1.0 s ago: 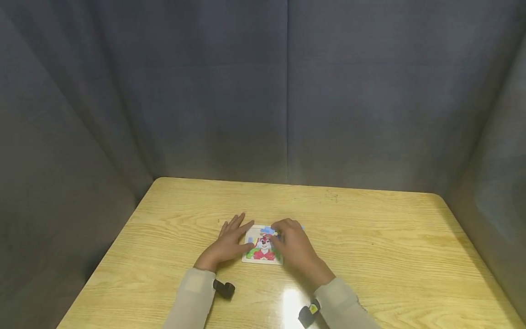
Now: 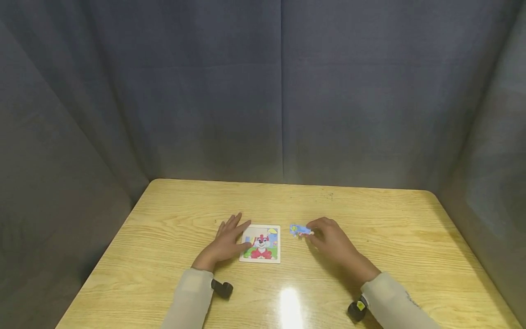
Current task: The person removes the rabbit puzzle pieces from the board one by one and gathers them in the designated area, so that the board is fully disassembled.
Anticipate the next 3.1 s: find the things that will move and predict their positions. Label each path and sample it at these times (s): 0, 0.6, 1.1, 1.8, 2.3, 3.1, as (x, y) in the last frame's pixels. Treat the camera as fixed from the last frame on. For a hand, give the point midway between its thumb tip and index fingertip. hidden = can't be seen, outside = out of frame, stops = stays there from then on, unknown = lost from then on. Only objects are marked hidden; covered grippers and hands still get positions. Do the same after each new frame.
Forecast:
blue puzzle piece with red edge: (305, 231) (322, 230) (322, 231) (323, 232) (322, 231) hidden
right hand: (305, 229) (322, 228) (322, 228) (322, 228) (322, 223) (294, 219)

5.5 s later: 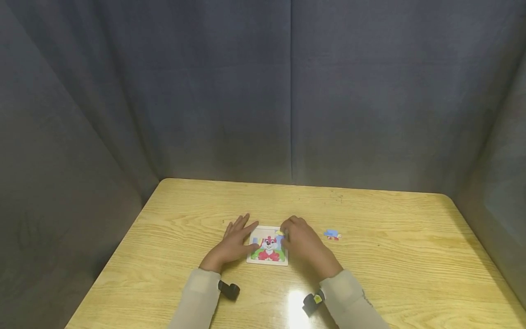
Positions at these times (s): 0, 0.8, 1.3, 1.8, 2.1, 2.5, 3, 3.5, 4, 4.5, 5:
blue puzzle piece with yellow cap: (280, 235) (279, 235) (279, 235) (280, 235) (280, 236) (280, 235) (280, 235) (280, 235) (281, 235) (284, 240) (323, 240)
right hand: (282, 232) (281, 231) (281, 230) (282, 230) (282, 230) (282, 230) (282, 230) (281, 230) (282, 230) (286, 234) (320, 233)

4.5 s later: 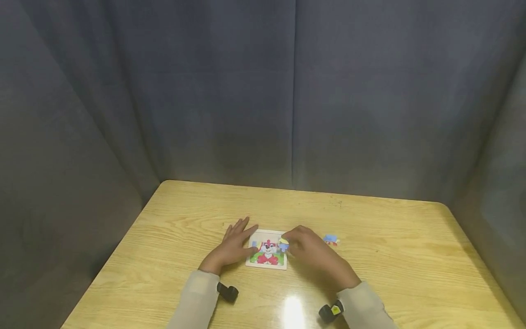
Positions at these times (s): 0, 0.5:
blue puzzle piece with yellow cap: (284, 244) (322, 244)
right hand: (286, 238) (319, 237)

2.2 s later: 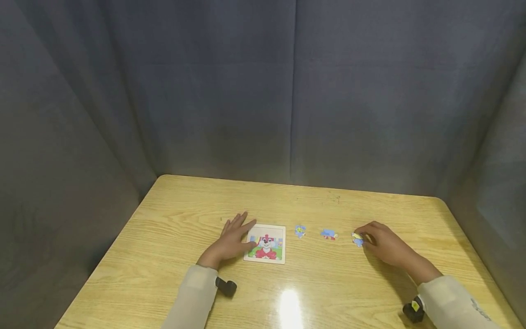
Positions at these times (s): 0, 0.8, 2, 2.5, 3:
right hand: (354, 233) (354, 234) (305, 226) (271, 234) (261, 235)

